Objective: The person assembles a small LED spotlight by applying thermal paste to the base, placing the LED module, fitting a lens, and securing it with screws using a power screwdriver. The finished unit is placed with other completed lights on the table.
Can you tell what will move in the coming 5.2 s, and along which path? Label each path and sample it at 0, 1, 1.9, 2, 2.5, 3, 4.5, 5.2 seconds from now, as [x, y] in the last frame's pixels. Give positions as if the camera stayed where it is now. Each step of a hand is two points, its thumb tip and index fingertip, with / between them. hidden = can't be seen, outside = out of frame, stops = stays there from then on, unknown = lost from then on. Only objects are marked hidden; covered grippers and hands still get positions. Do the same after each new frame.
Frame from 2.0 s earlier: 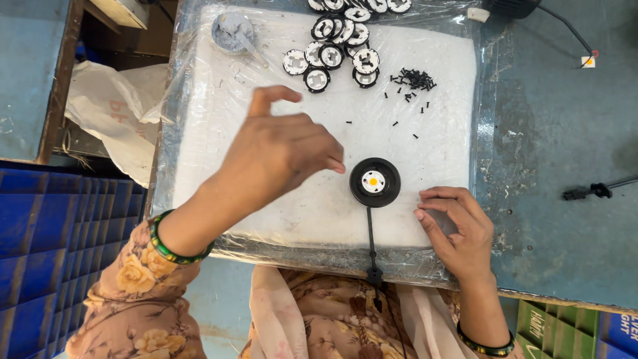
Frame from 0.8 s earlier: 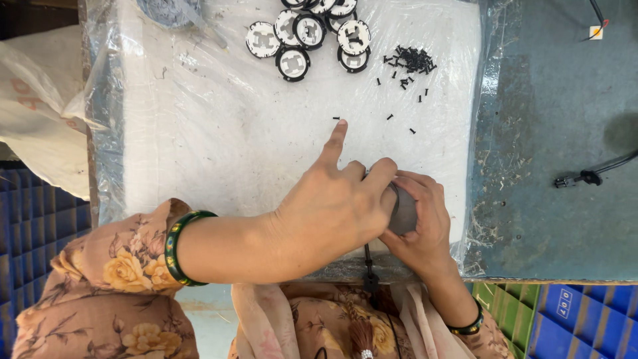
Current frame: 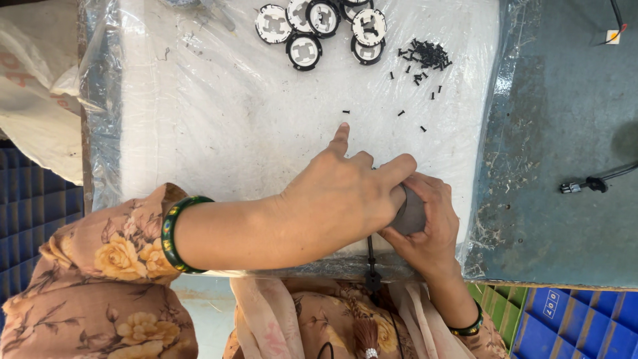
black LED spotlight housing with cable: [405, 210] [401, 209] [400, 205] [400, 206] [403, 204] [404, 203] [394, 191] [394, 196]
left hand: [363, 211]/[364, 194] [366, 211]/[379, 190] [368, 203]/[368, 184] [370, 202]/[370, 183] [367, 201]/[371, 182] [366, 208]/[373, 189] [363, 197]/[363, 189] [394, 175]/[396, 160]
right hand: [373, 220]/[407, 177] [362, 214]/[405, 174] [362, 210]/[399, 167] [362, 209]/[400, 167] [361, 211]/[400, 168] [366, 210]/[403, 169] [435, 133]/[433, 123] [421, 187]/[415, 167]

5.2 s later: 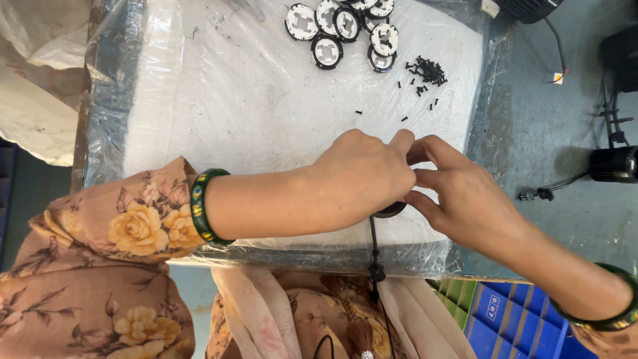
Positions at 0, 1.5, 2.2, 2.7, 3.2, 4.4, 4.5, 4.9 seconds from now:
black LED spotlight housing with cable: [389, 205] [383, 193] [368, 187] [370, 196] [370, 207] [376, 193] [377, 178] [357, 176]
left hand: [384, 187]/[386, 174] [367, 198]/[363, 184] [346, 210]/[379, 177] [358, 234]/[393, 181] [348, 238]/[392, 203] [344, 211]/[372, 201] [346, 207]/[377, 185] [361, 179]/[353, 165]

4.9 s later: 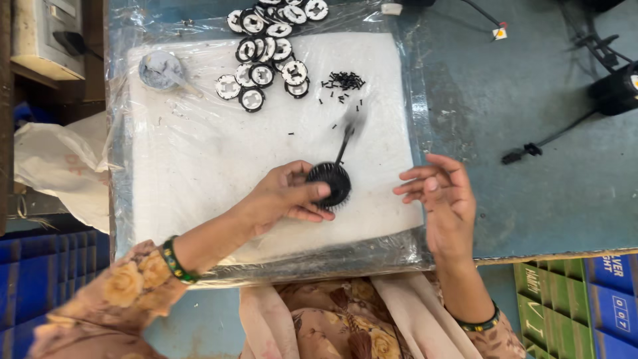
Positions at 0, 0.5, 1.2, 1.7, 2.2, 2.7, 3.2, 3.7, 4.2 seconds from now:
black LED spotlight housing with cable: [328, 184] [307, 172] [329, 205] [351, 224] [363, 223] [365, 220] [367, 222] [373, 222] [372, 218]
left hand: [325, 185]/[327, 177] [302, 187]/[300, 159] [317, 233]/[324, 199] [329, 236]/[328, 220] [326, 230]/[331, 214] [330, 226]/[333, 209] [326, 232]/[334, 215] [331, 236]/[340, 216] [331, 235]/[338, 224]
right hand: [425, 181]/[423, 159] [419, 198]/[421, 180] [327, 246]/[354, 187] [349, 244]/[352, 198] [360, 239]/[360, 195] [360, 238]/[359, 193] [359, 239]/[360, 194] [367, 239]/[367, 195] [368, 238]/[369, 194]

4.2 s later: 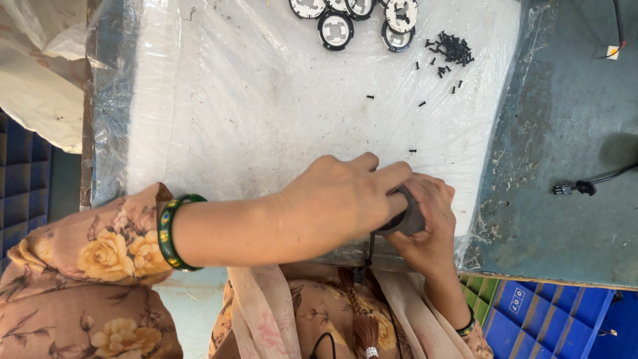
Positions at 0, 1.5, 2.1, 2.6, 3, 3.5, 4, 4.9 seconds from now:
black LED spotlight housing with cable: [403, 210] [611, 292] [632, 295] [631, 297] outside outside [577, 272] [456, 259]
left hand: [361, 221]/[372, 212] [580, 302]/[620, 299] [582, 301]/outside [585, 304]/[631, 292] [605, 301]/outside [623, 302]/outside [546, 302]/[577, 274] [423, 276]/[441, 267]
right hand: [379, 221]/[400, 180] [546, 263]/outside [555, 259]/outside [560, 256]/outside [578, 246]/outside [597, 242]/outside [501, 260]/[594, 224] [423, 269]/[471, 222]

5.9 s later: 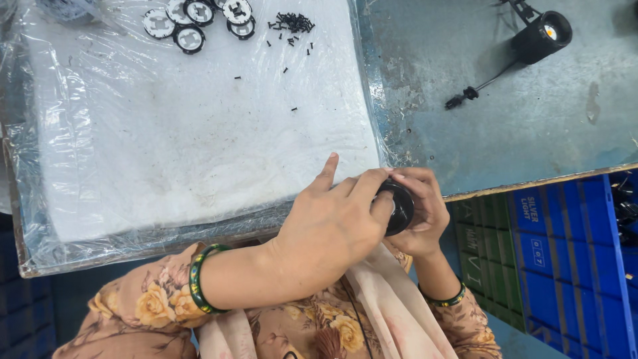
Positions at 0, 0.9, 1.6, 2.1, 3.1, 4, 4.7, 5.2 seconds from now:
black LED spotlight housing with cable: [393, 206] [389, 206] [338, 193] [341, 196] [343, 206] [353, 201] [352, 201] [343, 202]
left hand: [368, 221]/[375, 199] [361, 220]/[361, 199] [318, 213]/[325, 177] [308, 214]/[317, 208] [311, 217]/[318, 200] [316, 216]/[322, 207] [321, 214]/[322, 205] [328, 226]/[314, 200]
right hand: [371, 219]/[397, 175] [364, 219]/[384, 177] [334, 222]/[339, 165] [338, 222]/[342, 168] [335, 224]/[336, 178] [346, 221]/[337, 176] [347, 222]/[336, 176] [337, 220]/[329, 173]

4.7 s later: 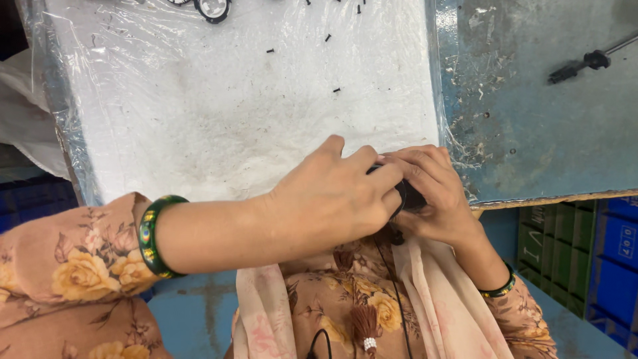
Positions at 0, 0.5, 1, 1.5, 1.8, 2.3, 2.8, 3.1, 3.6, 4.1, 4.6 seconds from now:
black LED spotlight housing with cable: [403, 192] [391, 194] [398, 196] [404, 193] [408, 196] [400, 192] [380, 189] [383, 193] [381, 193] [394, 195] [406, 198]
left hand: [365, 208]/[368, 198] [372, 223]/[359, 192] [349, 212]/[365, 187] [365, 216]/[372, 202] [365, 218]/[370, 202] [367, 202]/[373, 188] [364, 185]/[369, 154] [372, 185]/[372, 161] [370, 187]/[374, 167] [367, 208]/[375, 201] [364, 212]/[370, 199]
right hand: [395, 209]/[387, 160] [383, 207]/[378, 158] [384, 206]/[380, 160] [389, 208]/[384, 160] [386, 205]/[400, 174] [390, 210]/[398, 195] [387, 211]/[396, 193] [388, 210]/[394, 198] [384, 210]/[389, 199] [381, 215]/[437, 193] [390, 217]/[438, 195]

